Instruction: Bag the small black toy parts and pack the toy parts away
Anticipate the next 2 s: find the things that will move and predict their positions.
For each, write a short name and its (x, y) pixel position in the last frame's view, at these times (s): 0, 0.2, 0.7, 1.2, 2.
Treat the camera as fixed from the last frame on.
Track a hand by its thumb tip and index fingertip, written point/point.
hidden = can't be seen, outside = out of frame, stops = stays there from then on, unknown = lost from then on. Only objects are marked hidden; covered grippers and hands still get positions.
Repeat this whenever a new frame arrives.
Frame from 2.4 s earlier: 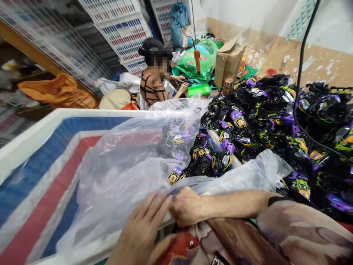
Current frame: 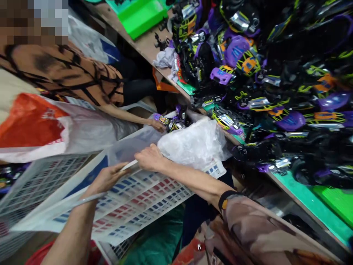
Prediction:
white plastic crate with striped lining, clear liner and toy parts: (138, 177) (141, 167) (152, 171) (156, 168) (153, 149)
left hand: (132, 169)/(130, 166) (134, 177)/(135, 174) (151, 205)/(153, 201) (162, 209)/(162, 206) (177, 190)/(175, 186)
right hand: (138, 159)/(140, 160) (140, 167)/(142, 167) (166, 198)/(164, 197) (213, 160)/(211, 157) (201, 145)/(201, 142)

